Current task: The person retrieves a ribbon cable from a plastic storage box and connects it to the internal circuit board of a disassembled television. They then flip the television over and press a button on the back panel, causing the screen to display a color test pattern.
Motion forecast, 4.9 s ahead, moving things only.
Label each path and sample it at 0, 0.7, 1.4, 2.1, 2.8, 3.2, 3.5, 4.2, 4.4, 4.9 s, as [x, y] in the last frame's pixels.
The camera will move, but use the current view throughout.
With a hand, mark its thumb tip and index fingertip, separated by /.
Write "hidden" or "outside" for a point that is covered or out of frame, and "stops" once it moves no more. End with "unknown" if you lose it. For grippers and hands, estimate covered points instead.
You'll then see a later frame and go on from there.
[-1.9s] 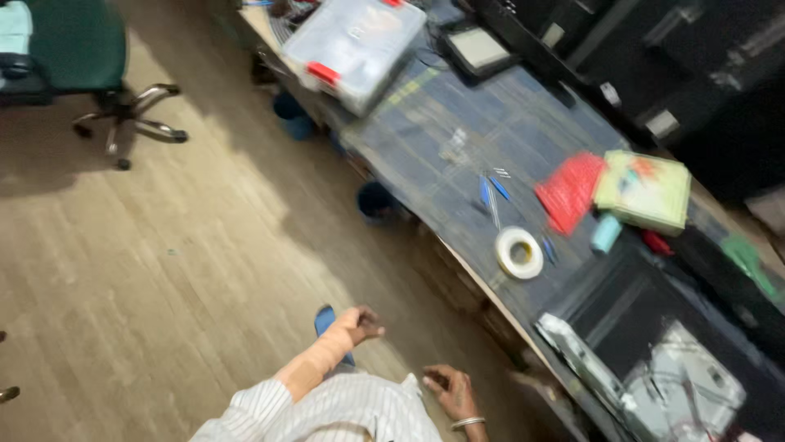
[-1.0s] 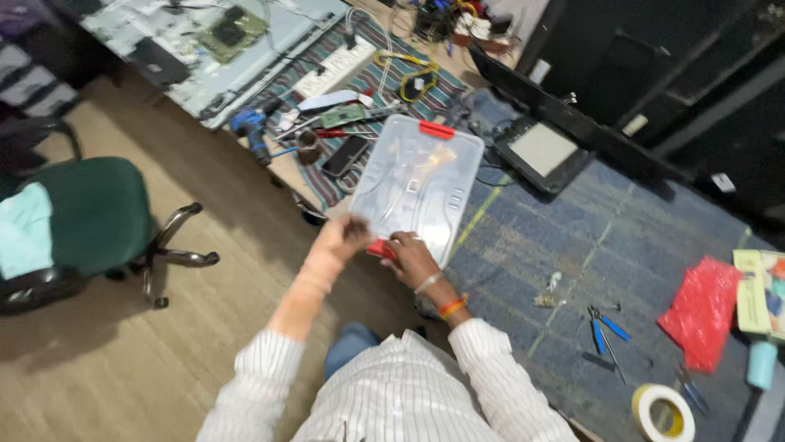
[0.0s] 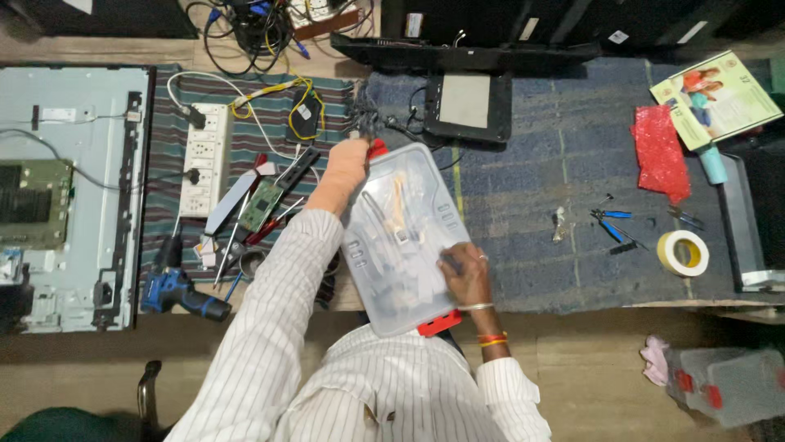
clear plastic storage box with red latches: [402, 242] [447, 235] [473, 233] [513, 235] [513, 232] [534, 224] [522, 220] stops
clear plastic box lid: [402, 237] [445, 231] [471, 229] [514, 233] [494, 232] [503, 224] [496, 217] [556, 191] [622, 160] [635, 193]
black smartphone: [303, 235] [303, 235] [317, 218] [544, 278] outside hidden hidden hidden hidden hidden
left hand: [373, 146]/[376, 138] [389, 174]/[376, 140] [342, 226]/[302, 216] [532, 297]/[555, 241] [564, 283]/[560, 260] [571, 272]/[559, 251] [461, 273]/[433, 264] [551, 271]/[534, 255] [557, 245]/[537, 231] [519, 244]/[503, 239]
right hand: [436, 264]/[443, 254] [496, 250]/[503, 249] [522, 255]/[525, 256] [548, 267]/[545, 248] outside outside [594, 240]/[584, 234] [597, 248]/[588, 246] [659, 236]/[653, 231] [643, 243]/[639, 239]

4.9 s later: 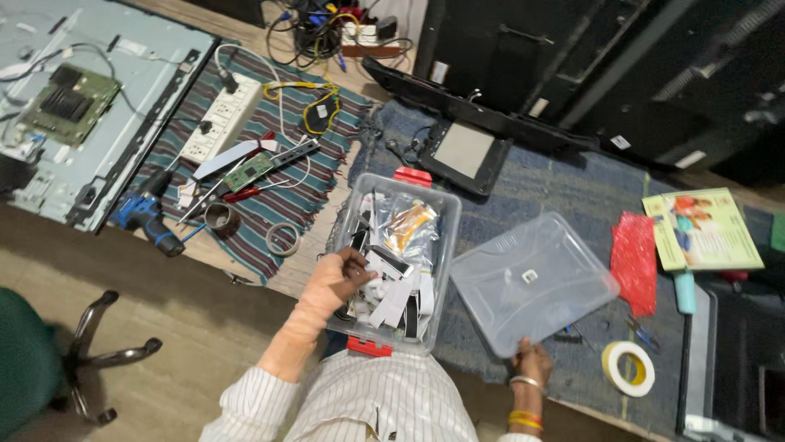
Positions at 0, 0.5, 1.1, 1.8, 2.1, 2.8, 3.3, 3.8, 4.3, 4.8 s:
black flat ribbon cable: hidden hidden [412, 319] [412, 319] [410, 317] [416, 321] [424, 353] [421, 333] [394, 330] [409, 282]
left hand: [374, 276]/[364, 268] [363, 286]/[358, 273] [355, 302]/[355, 289] [332, 300]/[337, 289] [340, 301]/[343, 287] [378, 322]/[381, 304] [388, 346]/[398, 301] [382, 314]/[393, 288] [367, 304]/[375, 281] [359, 308]/[360, 287]
right hand: [528, 332]/[529, 327] [502, 332]/[532, 331] [412, 317]/[413, 307] [437, 311]/[437, 297] [407, 332]/[417, 308] [437, 333]/[436, 326] [507, 399]/[509, 389] [482, 375]/[484, 361] [453, 360]/[454, 342] [448, 323]/[446, 307]

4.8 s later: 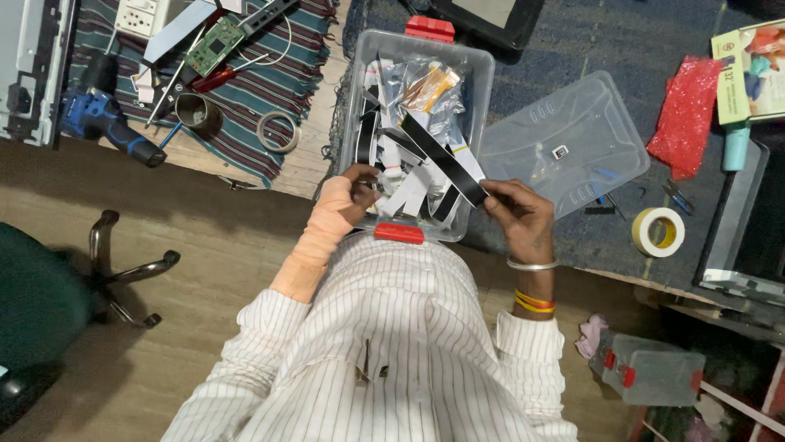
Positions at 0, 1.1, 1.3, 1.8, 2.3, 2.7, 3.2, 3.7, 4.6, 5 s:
black flat ribbon cable: [444, 160] [383, 99] stops
bundle of white ribbon cables with yellow band: [467, 162] [492, 184] [481, 186] [480, 130] [435, 124] stops
bundle of ribbon cables in white wrap: hidden hidden hidden hidden hidden [382, 169] [404, 195] [408, 188] [426, 198] [419, 193]
left hand: [377, 198]/[376, 175] [414, 171]/[409, 131] [408, 168]/[401, 133] [364, 147]/[362, 126] [366, 184]/[372, 166] [409, 240]/[412, 227] [362, 168]/[361, 147] [372, 180]/[368, 158] [389, 192]/[390, 170] [393, 192]/[394, 171]
right hand: [482, 204]/[480, 187] [567, 244]/[566, 229] [539, 251]/[540, 229] [470, 179]/[478, 160] [433, 194]/[445, 179] [393, 188]/[384, 173] [426, 226]/[417, 209] [440, 216]/[442, 191] [415, 206]/[426, 180] [413, 206]/[421, 182]

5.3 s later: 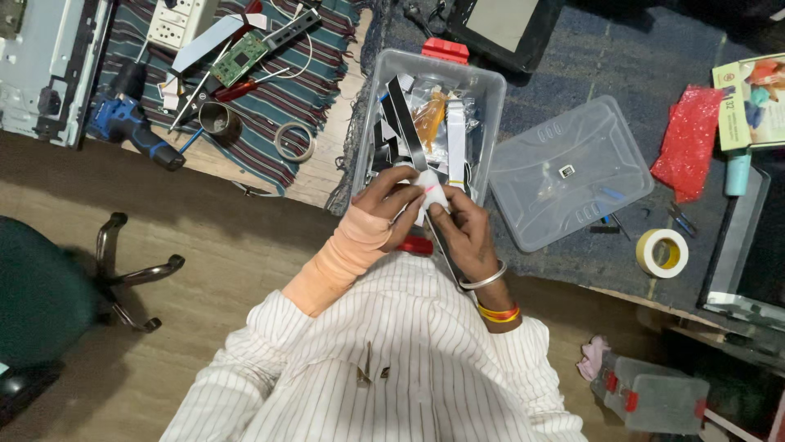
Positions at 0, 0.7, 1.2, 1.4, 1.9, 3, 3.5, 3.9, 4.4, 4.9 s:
bundle of ribbon cables in white wrap: [435, 206] [441, 211] [442, 204] [442, 206] [441, 208] [450, 209] [441, 222] [424, 238] [422, 213] [416, 211]
left hand: [415, 203]/[418, 188] [428, 194]/[424, 178] [425, 193]/[427, 186] [424, 199]/[427, 187] [427, 202]/[428, 185] [393, 203]/[425, 180] [407, 187]/[413, 191] [417, 198]/[439, 179] [407, 186]/[362, 112] [397, 190]/[396, 176]
right hand: [432, 207]/[427, 196] [439, 195]/[428, 188] [445, 196]/[440, 193] [445, 194]/[435, 193] [442, 196]/[439, 191] [463, 204]/[454, 195] [428, 243]/[426, 217] [417, 244]/[416, 251] [438, 220]/[433, 181] [429, 226]/[433, 205]

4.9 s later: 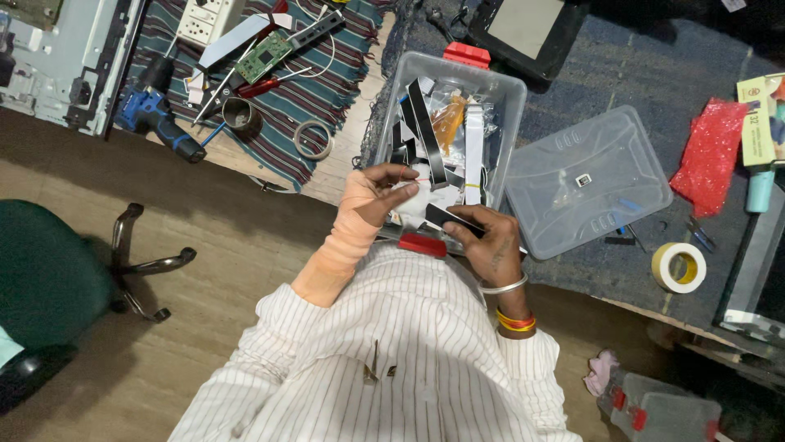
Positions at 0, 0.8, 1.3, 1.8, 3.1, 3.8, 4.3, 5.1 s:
bundle of ribbon cables in white wrap: [435, 211] [436, 204] [436, 205] [442, 195] [442, 179] stops
white and black ribbon cable with blue tip: hidden hidden [468, 199] [541, 182] [501, 249] [341, 300] [192, 274] outside
left hand: [417, 190]/[416, 176] [407, 180]/[409, 172] [400, 167]/[402, 168] [404, 161]/[415, 144] [414, 199]/[420, 177] [276, 284]/[260, 227] [137, 241]/[131, 231] outside
right hand: [447, 227]/[452, 206] [457, 213]/[461, 209] [475, 201]/[477, 199] [558, 164]/[557, 163] [597, 237]/[582, 227] [373, 258]/[368, 254] [263, 248]/[259, 242] [222, 92]/[208, 78]

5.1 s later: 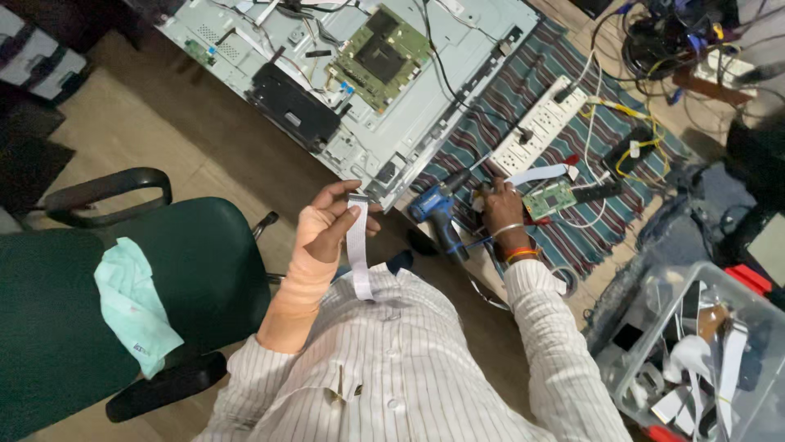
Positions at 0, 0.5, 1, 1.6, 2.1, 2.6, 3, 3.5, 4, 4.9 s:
white and black ribbon cable with blue tip: [358, 255] [350, 184] [312, 118] [299, 70] [315, 125] [307, 121] [304, 127] [300, 130] [287, 121] outside
short white ribbon cable: [536, 174] [484, 203] [310, 147] [357, 108] [345, 84] [337, 107] [336, 112] [335, 116] [334, 119] [528, 130]
left hand: [357, 210]/[360, 183] [330, 127]/[326, 107] [322, 90]/[319, 56] [295, 42]/[294, 20] [322, 78]/[332, 53] [316, 83]/[323, 59] [310, 84]/[319, 55] [307, 87]/[319, 58] [307, 85]/[305, 57] [303, 83]/[300, 58]
right hand: [486, 203]/[479, 187] [482, 206]/[493, 195] [296, 151]/[306, 148] [363, 73]/[366, 76] [337, 75]/[333, 98] [333, 78]/[341, 69] [333, 89]/[338, 83] [328, 91]/[335, 86] [328, 94]/[333, 95] [392, 123]/[377, 122]

